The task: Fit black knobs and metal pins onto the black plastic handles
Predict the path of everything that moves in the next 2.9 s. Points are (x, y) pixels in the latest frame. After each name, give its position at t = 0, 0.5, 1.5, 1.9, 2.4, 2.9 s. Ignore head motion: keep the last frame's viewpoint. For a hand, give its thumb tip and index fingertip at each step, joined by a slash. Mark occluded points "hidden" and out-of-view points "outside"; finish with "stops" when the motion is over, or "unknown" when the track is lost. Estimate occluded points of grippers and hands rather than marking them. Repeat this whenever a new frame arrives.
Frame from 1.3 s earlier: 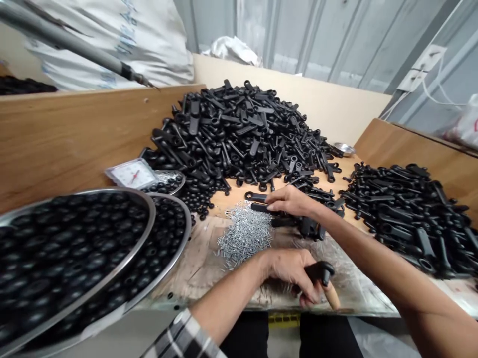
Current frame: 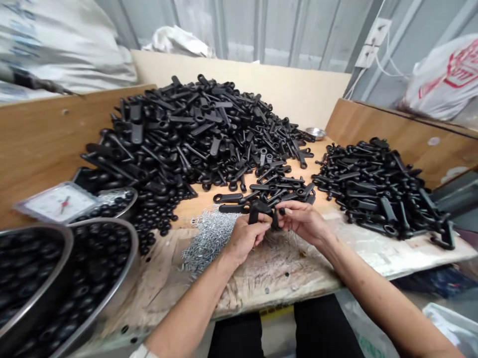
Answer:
black plastic handle: (256, 212) (261, 215) (256, 221) (256, 219) (262, 218) (266, 222)
small black knob: (282, 212) (273, 216) (273, 217) (273, 218) (276, 218) (280, 222)
right hand: (286, 212)/(279, 207) (277, 217)/(271, 213) (272, 230)/(265, 228) (279, 219)/(272, 218) (281, 218)/(274, 220) (283, 217)/(279, 223)

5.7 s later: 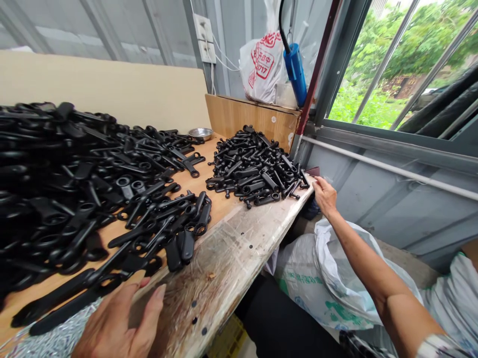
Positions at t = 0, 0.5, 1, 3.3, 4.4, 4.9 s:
black plastic handle: (302, 179) (293, 176) (286, 171) hidden hidden hidden
right hand: (313, 183)/(312, 178) (289, 173)/(297, 168) (283, 171)/(294, 166) (431, 141)/(475, 121) (372, 141)/(388, 121) (212, 213)/(206, 211)

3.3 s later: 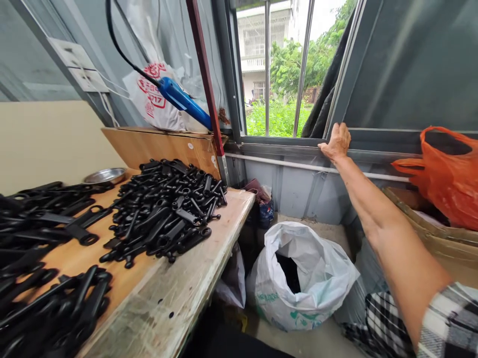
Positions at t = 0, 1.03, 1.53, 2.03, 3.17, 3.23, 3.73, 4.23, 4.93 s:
sliding frosted window pane: (411, 65) (351, 61) hidden hidden (300, 121) (300, 121) (300, 121) hidden hidden
right hand: (318, 142)/(336, 124) (282, 150)/(287, 131) (77, 313)/(67, 312) outside/(83, 348) unknown

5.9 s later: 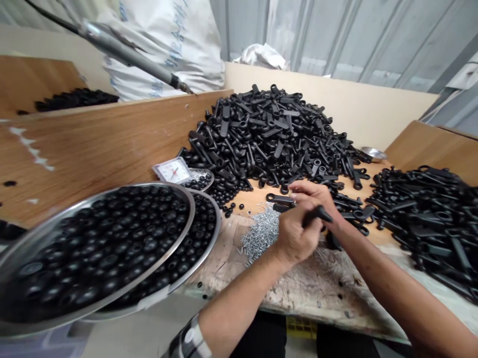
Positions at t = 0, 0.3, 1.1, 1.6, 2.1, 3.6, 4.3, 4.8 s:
black plastic handle: (316, 215) (331, 206) (345, 212) (356, 219) (350, 216) hidden outside outside
small black knob: hidden hidden (326, 221) (342, 218) (335, 218) hidden hidden hidden
left hand: (319, 216)/(321, 215) (321, 208)/(318, 213) (325, 215)/(322, 211) (327, 223)/(322, 226) (320, 221)/(320, 216) (344, 288)/(344, 284) (431, 285)/(408, 270) (393, 262)/(382, 252)
right hand: (291, 195)/(287, 191) (334, 219)/(349, 194) (329, 228)/(322, 220) (345, 226)/(340, 214) (340, 224)/(334, 214) (377, 278)/(356, 244) (442, 336)/(423, 304) outside

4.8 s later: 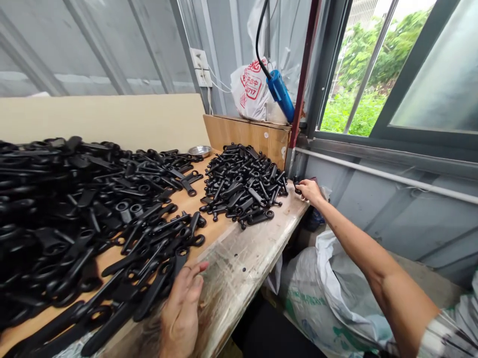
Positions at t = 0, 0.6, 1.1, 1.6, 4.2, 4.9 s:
black plastic handle: (298, 185) (289, 190) stops
black plastic handle: hidden hidden hidden hidden (88, 324) (125, 306)
left hand: (195, 278)/(199, 265) (63, 319)/(98, 294) outside/(19, 347) (42, 343)/(70, 331) (89, 320)/(111, 306) (133, 306)/(141, 289)
right hand: (296, 187)/(297, 185) (281, 189)/(280, 187) (184, 278)/(185, 274) (181, 272)/(182, 270) (138, 302)/(140, 294) (137, 289)/(132, 294)

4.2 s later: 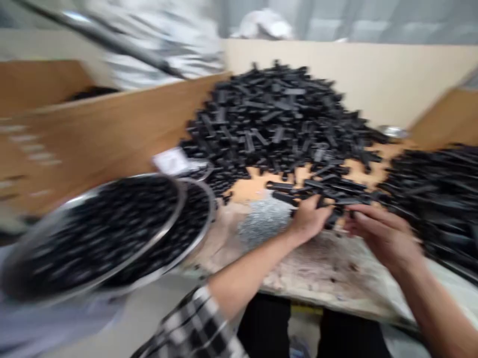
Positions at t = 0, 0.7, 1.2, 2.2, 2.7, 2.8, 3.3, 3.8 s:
black plastic handle: (326, 205) (335, 214) (338, 216) (352, 237) (362, 251) (368, 256) outside outside
left hand: (335, 206)/(335, 207) (334, 217)/(337, 211) (330, 218)/(331, 207) (359, 280)/(365, 279) unknown
right hand: (353, 222)/(346, 216) (359, 214)/(348, 213) (358, 215)/(349, 217) (397, 247)/(378, 214) (363, 285)/(356, 263) (374, 287)/(363, 271) outside outside

